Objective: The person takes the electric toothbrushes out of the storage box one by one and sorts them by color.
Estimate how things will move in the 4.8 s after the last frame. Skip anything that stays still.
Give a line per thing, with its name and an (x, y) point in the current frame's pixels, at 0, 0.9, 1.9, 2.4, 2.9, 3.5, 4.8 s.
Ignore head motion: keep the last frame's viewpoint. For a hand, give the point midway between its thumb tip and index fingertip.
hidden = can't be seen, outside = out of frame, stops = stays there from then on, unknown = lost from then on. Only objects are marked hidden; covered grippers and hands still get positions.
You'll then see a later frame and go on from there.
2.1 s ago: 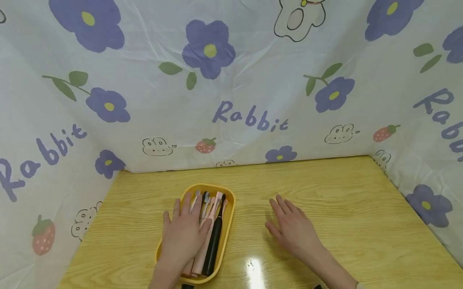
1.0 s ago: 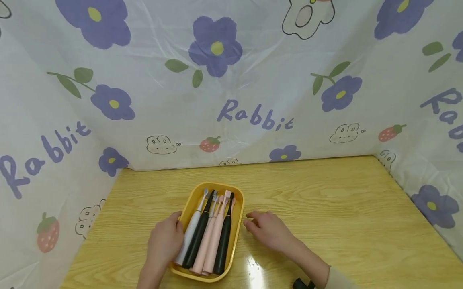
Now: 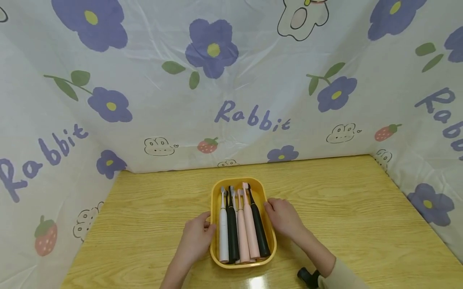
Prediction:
pink electric toothbrush: (250, 222) (251, 223) (249, 224) (249, 221) (253, 219) (277, 171) (281, 170)
black electric toothbrush: (258, 222) (262, 231) stops
right hand: (260, 207) (244, 191) (235, 193) (235, 196) (242, 200) (272, 160) (271, 163)

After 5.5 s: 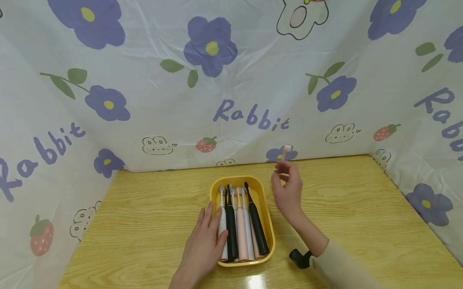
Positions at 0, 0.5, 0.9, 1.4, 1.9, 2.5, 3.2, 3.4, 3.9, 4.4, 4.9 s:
black electric toothbrush: (255, 221) (256, 224) (253, 222) (252, 222) (249, 222) (249, 221) (254, 217) (255, 217) (257, 208) (271, 193) (282, 187)
right hand: (267, 167) (239, 186) (239, 185) (237, 186) (233, 188) (230, 193) (240, 197) (242, 197) (246, 190) (262, 178) (277, 170)

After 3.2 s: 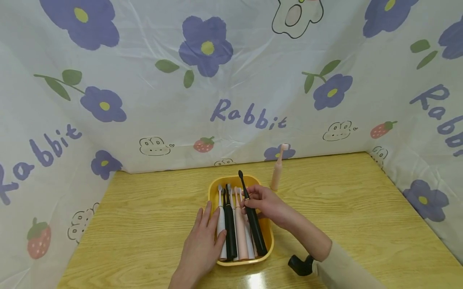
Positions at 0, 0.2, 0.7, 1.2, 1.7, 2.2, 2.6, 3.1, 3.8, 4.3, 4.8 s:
black electric toothbrush: (252, 216) (253, 216) (255, 207) (269, 192) (280, 185) (301, 182) (311, 177) (332, 168) (334, 166) (330, 169) (329, 170)
right hand: (238, 196) (240, 197) (244, 190) (260, 177) (274, 169) (293, 166) (305, 162) (326, 156) (327, 155) (321, 159) (319, 161)

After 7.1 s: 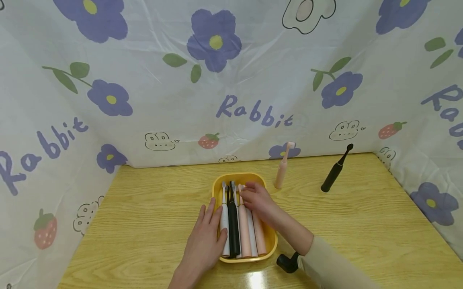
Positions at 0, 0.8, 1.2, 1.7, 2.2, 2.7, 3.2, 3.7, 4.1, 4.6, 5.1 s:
pink electric toothbrush: (244, 222) (244, 220) (245, 218) (249, 215) (276, 180) (298, 171) (294, 174) (291, 172) stops
right hand: (236, 186) (231, 190) (232, 200) (238, 200) (264, 172) (287, 163) (284, 166) (279, 168) (279, 167) (285, 160) (251, 167)

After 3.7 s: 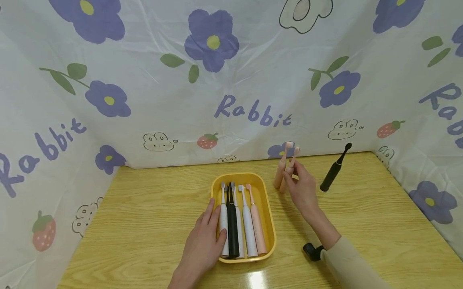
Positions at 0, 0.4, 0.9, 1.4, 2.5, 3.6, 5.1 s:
black electric toothbrush: (232, 221) (232, 221) (232, 221) (232, 221) (232, 222) (236, 218) (336, 176)
right hand: (278, 167) (278, 167) (284, 159) (250, 167) (228, 189) (226, 201) (324, 171)

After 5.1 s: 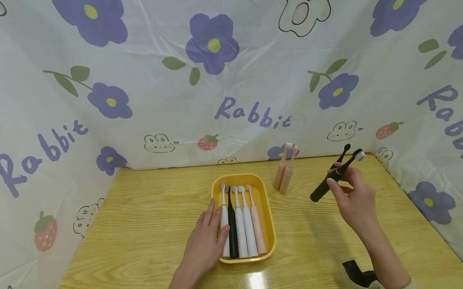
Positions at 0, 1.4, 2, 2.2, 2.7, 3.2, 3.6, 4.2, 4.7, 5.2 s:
right hand: (323, 172) (333, 170) (340, 166) (343, 164) (289, 169) (242, 183) (231, 184) (235, 183) (227, 187) (230, 202)

